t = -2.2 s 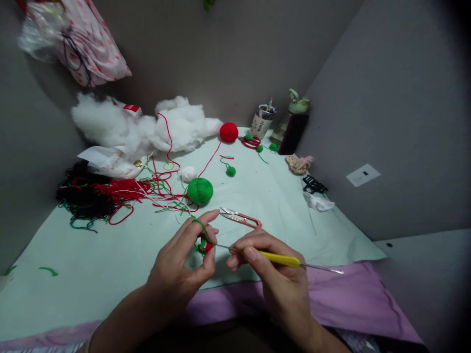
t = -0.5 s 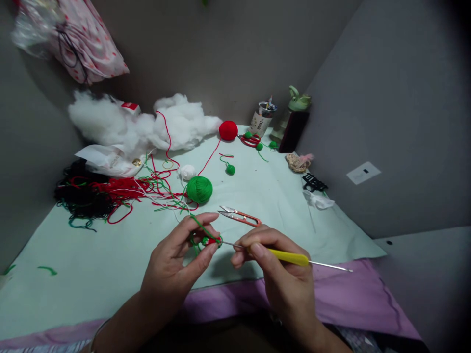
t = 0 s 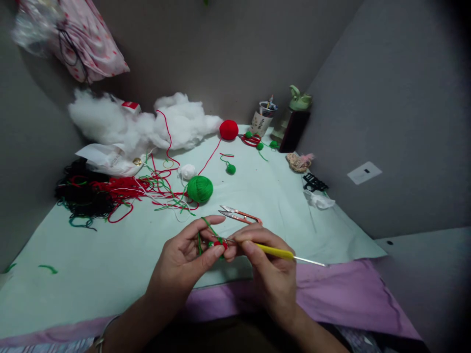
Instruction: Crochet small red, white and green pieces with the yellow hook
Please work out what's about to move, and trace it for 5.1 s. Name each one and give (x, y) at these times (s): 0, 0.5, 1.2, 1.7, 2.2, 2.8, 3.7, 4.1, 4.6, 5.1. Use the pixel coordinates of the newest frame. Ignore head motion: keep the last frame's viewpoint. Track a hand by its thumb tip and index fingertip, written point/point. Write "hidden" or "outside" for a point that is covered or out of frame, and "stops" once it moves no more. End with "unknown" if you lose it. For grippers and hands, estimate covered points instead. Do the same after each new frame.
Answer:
yellow crochet hook: (274, 251) (276, 250) (280, 251) (277, 257) (282, 255) (284, 267) (284, 265) (288, 269) (287, 267) (259, 264)
left hand: (224, 242)/(221, 221) (219, 233)/(215, 215) (219, 235)/(213, 216) (222, 238)/(219, 218) (218, 235)/(214, 218) (221, 240)/(216, 223) (220, 237)/(214, 215) (219, 238)/(213, 212) (220, 240)/(216, 229) (218, 246)/(222, 237)
right hand: (244, 240)/(236, 242) (245, 239)/(237, 240) (248, 238)/(239, 242) (241, 244)/(233, 241) (249, 243)/(239, 244) (246, 253)/(235, 255) (249, 249)/(237, 253) (250, 253)/(239, 255) (251, 245)/(238, 240) (231, 248)/(223, 244)

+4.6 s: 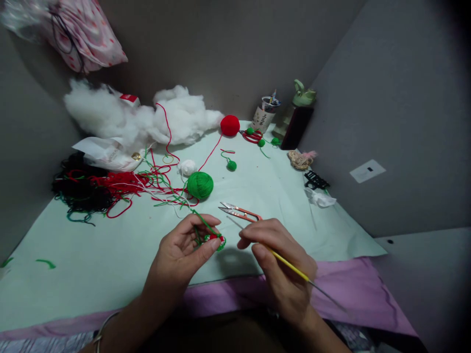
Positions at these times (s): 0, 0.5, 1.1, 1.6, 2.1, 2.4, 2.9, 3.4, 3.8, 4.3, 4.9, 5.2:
yellow crochet hook: (289, 265) (260, 262) (264, 251) (249, 259) (282, 247) (280, 270) (275, 267) (274, 266) (274, 266) (272, 266) (263, 259) (281, 262)
left hand: (220, 236)/(217, 226) (217, 243)/(222, 234) (217, 239)/(220, 231) (217, 241)/(224, 223) (216, 230)/(215, 218) (215, 230)/(213, 226) (215, 233)/(213, 228) (216, 232)/(212, 229) (217, 234)/(213, 229) (224, 237)/(219, 210) (222, 235)/(220, 213) (219, 229)/(219, 216)
right hand: (252, 242)/(239, 237) (232, 245)/(224, 241) (246, 231)/(239, 233) (234, 235)/(227, 238) (255, 232)/(249, 224) (269, 266)/(230, 255) (260, 260)/(225, 254) (257, 256)/(225, 255) (251, 253)/(223, 254) (249, 244)/(228, 260) (232, 248)/(229, 245) (247, 249)/(230, 238)

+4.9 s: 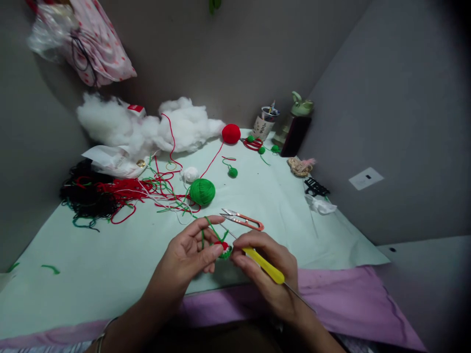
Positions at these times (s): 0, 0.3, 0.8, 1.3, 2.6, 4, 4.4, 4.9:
yellow crochet hook: (265, 266) (282, 269) (290, 262) (286, 265) (269, 254) (270, 256) (265, 249) (271, 259)
left hand: (225, 241)/(223, 220) (222, 236)/(222, 223) (221, 238)/(219, 234) (221, 239)/(219, 235) (229, 256)/(204, 201) (224, 238)/(209, 205) (225, 240)/(208, 203) (220, 235)/(219, 209)
right hand: (235, 255)/(232, 251) (250, 256)/(233, 245) (262, 248)/(243, 243) (252, 250)/(239, 252) (233, 252)/(227, 253) (236, 247)/(224, 244) (237, 246)/(228, 251) (238, 247)/(224, 240)

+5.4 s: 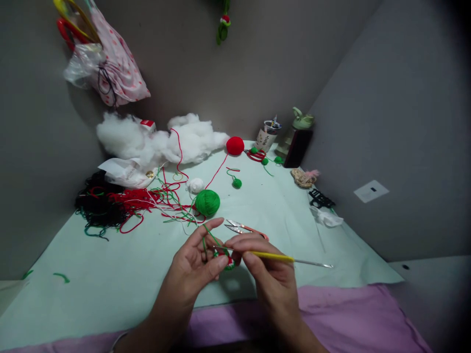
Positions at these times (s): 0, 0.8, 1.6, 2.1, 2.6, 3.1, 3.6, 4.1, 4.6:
yellow crochet hook: (271, 256) (255, 301) (265, 283) (268, 243) (267, 238) (265, 259) (267, 249) (265, 268) (276, 238)
small red, white and green crochet piece: (227, 261) hidden (229, 262) (235, 260) (239, 260) (219, 245) (223, 244) (224, 256) (217, 256)
left hand: (230, 251)/(221, 219) (233, 251)/(229, 222) (232, 241)/(231, 223) (216, 233)/(213, 209) (210, 251)/(209, 251) (228, 243)/(210, 220) (221, 239)/(223, 219) (227, 241)/(217, 210) (221, 239)/(222, 221)
right hand: (245, 252)/(235, 251) (234, 266)/(224, 254) (236, 261)/(228, 245) (248, 245)/(238, 247) (248, 240)/(239, 241) (235, 246)/(223, 244) (240, 243)/(230, 240) (233, 251)/(222, 246) (260, 236)/(250, 238)

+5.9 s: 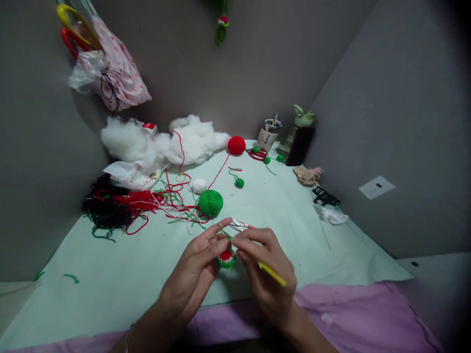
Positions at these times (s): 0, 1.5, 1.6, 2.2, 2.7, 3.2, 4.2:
yellow crochet hook: (271, 272) (292, 251) (287, 243) (283, 241) (242, 294) (275, 245) (281, 236)
small red, white and green crochet piece: (227, 258) (220, 261) (224, 266) (222, 271) (222, 270) (224, 276) (211, 263)
left hand: (230, 238)/(230, 220) (233, 238)/(231, 219) (235, 242)/(231, 219) (233, 249)/(229, 221) (233, 238)/(230, 216) (235, 245)/(229, 219) (226, 238)/(225, 224)
right hand: (244, 252)/(232, 241) (263, 244)/(252, 241) (263, 241)/(253, 241) (260, 242)/(251, 243) (230, 266)/(218, 251) (251, 243)/(241, 244) (259, 234)/(249, 235)

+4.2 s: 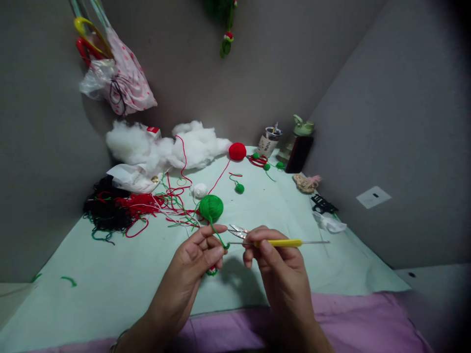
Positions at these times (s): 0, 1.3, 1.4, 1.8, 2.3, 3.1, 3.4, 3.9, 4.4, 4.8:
yellow crochet hook: (281, 243) (235, 219) (250, 213) (253, 196) (243, 201) (251, 197) (253, 201) (259, 193) (263, 191) (281, 179)
small red, white and green crochet piece: (212, 269) (205, 238) (206, 238) (211, 237) (213, 243) (217, 254) (214, 259) (223, 243) (228, 244) (224, 260)
left hand: (228, 243)/(226, 230) (223, 221)/(220, 212) (224, 222)/(221, 213) (229, 222)/(229, 216) (231, 240)/(229, 250) (232, 241)/(229, 252) (229, 248)/(224, 257) (234, 251)/(237, 228) (237, 251)/(234, 237) (241, 255)/(237, 247)
right hand: (260, 241)/(250, 241) (225, 224)/(223, 223) (234, 215)/(235, 222) (245, 203)/(242, 212) (234, 213)/(231, 210) (241, 211)/(241, 206) (237, 218)/(243, 209) (248, 199)/(245, 201) (251, 197)/(250, 198) (266, 183)/(264, 187)

